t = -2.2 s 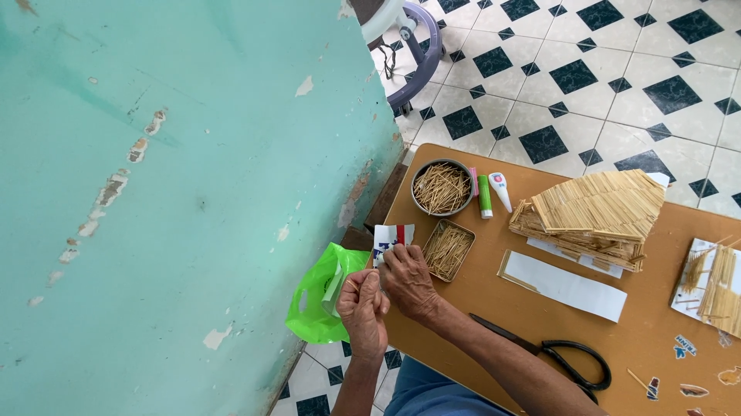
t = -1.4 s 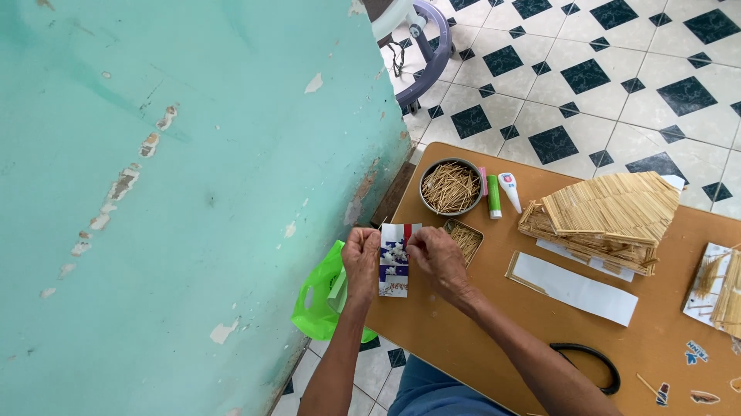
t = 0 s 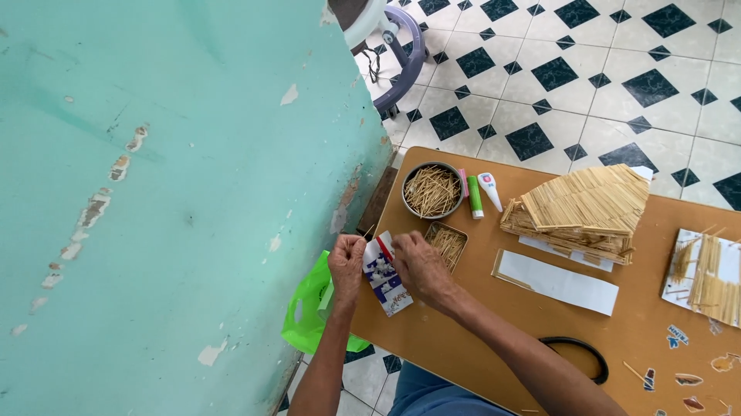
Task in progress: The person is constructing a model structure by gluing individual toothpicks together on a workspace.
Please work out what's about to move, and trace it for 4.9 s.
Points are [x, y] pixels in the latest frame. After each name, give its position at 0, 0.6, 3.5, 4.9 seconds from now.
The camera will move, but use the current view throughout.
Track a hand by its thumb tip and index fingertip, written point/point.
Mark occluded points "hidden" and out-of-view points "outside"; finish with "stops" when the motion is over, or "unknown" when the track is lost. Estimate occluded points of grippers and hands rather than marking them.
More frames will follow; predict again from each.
printed blue, white and red card: [387, 275] [383, 299] outside outside
wooden toothpick: [367, 232] hidden outside outside
left hand: [365, 240]/[365, 244] [351, 283]/[353, 286] outside outside
right hand: [396, 261]/[395, 250] [407, 309]/[423, 312] outside outside

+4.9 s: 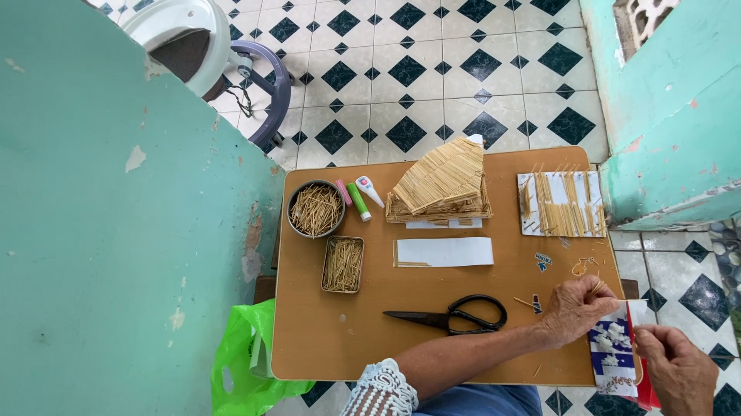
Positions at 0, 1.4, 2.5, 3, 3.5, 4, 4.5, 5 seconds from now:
printed blue, white and red card: [614, 348] [621, 347] [620, 344] [620, 344] [617, 342] [583, 329] stops
wooden toothpick: [619, 300] [618, 301] [620, 304] [611, 299] [612, 297] [605, 287] [492, 272] [390, 258]
left hand: [614, 302]/[607, 303] [610, 303]/[602, 305] [615, 306]/[608, 307] [605, 301]/[600, 301] [606, 300]/[599, 300] [587, 291]/[583, 293] [450, 266]/[449, 268] [386, 263]/[387, 265]
right hand: [641, 331]/[639, 333] [652, 332]/[636, 330] [665, 321]/[630, 330] [648, 309]/[610, 318] [659, 312]/[628, 315] [687, 309]/[624, 317] [527, 307]/[512, 292] [440, 264]/[421, 269]

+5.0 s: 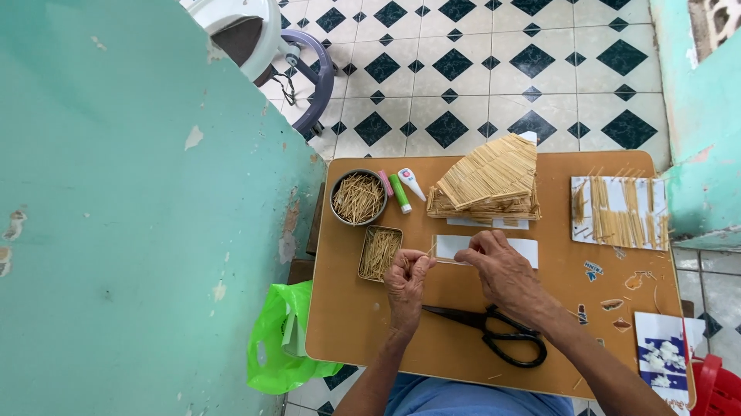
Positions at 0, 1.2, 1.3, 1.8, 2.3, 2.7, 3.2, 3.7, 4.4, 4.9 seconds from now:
wooden toothpick: [432, 250] [431, 246] [431, 244] [434, 242] [432, 242] [431, 240] [435, 236] stops
left hand: [428, 254]/[429, 257] [427, 249]/[428, 253] [427, 248]/[428, 253] [430, 244]/[432, 248] [430, 245]/[433, 249] [427, 244]/[431, 248] [432, 242]/[434, 246] stops
right hand: [482, 261]/[462, 264] [459, 251]/[448, 260] [458, 251]/[448, 260] [462, 250]/[448, 259] [456, 253]/[448, 260] [455, 252]/[450, 262] [453, 255]/[450, 262] [458, 256]/[449, 259] [473, 258]/[460, 260] [479, 258]/[471, 260]

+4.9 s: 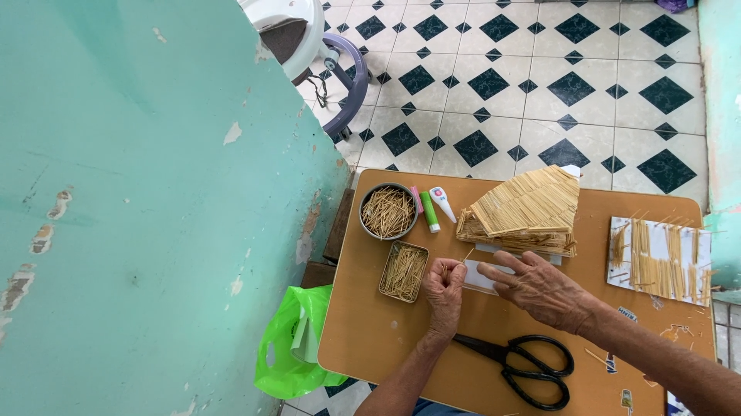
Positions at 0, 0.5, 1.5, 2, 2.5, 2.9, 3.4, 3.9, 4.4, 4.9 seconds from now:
wooden toothpick: [467, 255] [470, 256] [473, 256] [499, 285] [716, 372] [714, 373] [713, 374] [628, 322] [558, 308] [476, 286]
wooden toothpick: hidden hidden hidden hidden [714, 376] [715, 378] [726, 379] [643, 349] [562, 319] [482, 290]
left hand: [463, 263]/[463, 267] [465, 262]/[465, 267] [466, 265]/[465, 270] [495, 279]/[493, 286] [692, 373]/[689, 373] [687, 372]/[686, 374] [691, 375]/[687, 374] [620, 333]/[619, 330] [557, 316]/[562, 311] [467, 291]/[469, 285]
right hand: [507, 287]/[498, 288] [522, 290]/[508, 288] [578, 317]/[574, 318] [701, 378]/[723, 357] [688, 390]/[724, 370] [696, 389]/[731, 373] outside [680, 343]/[676, 328] [570, 304]/[563, 304] [500, 295]/[489, 293]

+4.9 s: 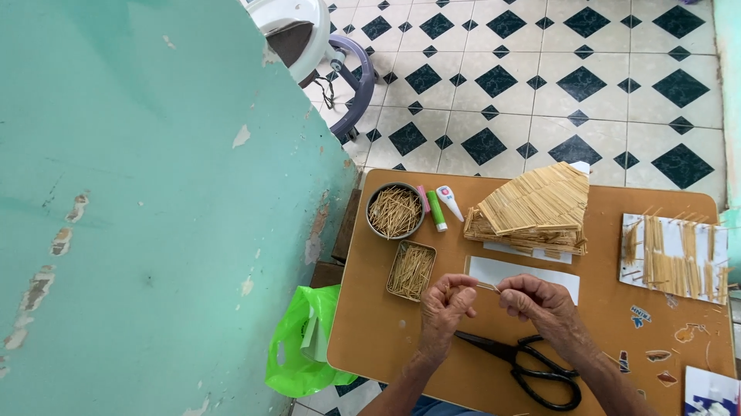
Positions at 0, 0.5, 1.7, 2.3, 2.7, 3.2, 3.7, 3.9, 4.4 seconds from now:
wooden toothpick: [484, 284] [483, 291] [484, 289] [467, 280] hidden hidden hidden hidden hidden
left hand: [475, 289]/[477, 283] [479, 287]/[478, 290] [476, 277]/[476, 281] [459, 281]/[464, 271] [457, 279]/[463, 275] [457, 278]/[464, 277] [457, 279]/[465, 279] [458, 279]/[465, 279] [462, 289]/[475, 278]
right hand: [509, 294]/[498, 292] [495, 303]/[485, 298] [498, 301]/[499, 300] [507, 282]/[514, 281] [504, 280]/[510, 281] [500, 278]/[508, 280] stops

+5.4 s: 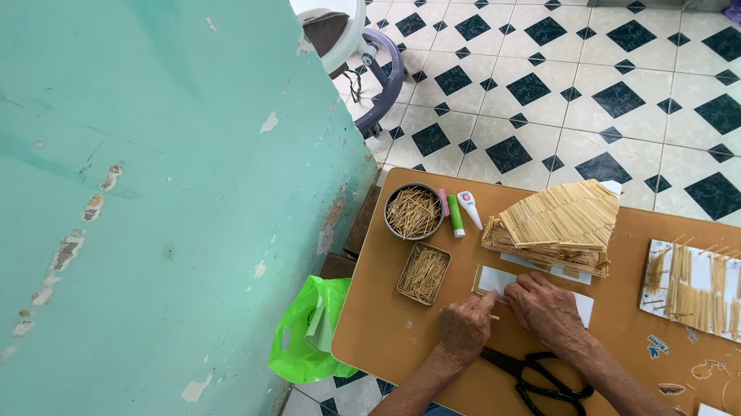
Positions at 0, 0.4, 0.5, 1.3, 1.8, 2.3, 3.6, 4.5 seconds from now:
left hand: [483, 300]/[495, 290] [486, 307]/[493, 291] [484, 309]/[493, 291] [485, 317]/[494, 293] [487, 320]/[494, 292] [484, 319]/[494, 292] [482, 318]/[493, 292] [485, 305]/[491, 290]
right hand: [505, 294]/[513, 294] [505, 295]/[512, 294] [504, 295]/[510, 295] [510, 297]/[510, 291] [511, 301]/[514, 293] [505, 297]/[509, 295] [525, 303]/[502, 293] [527, 316]/[513, 291]

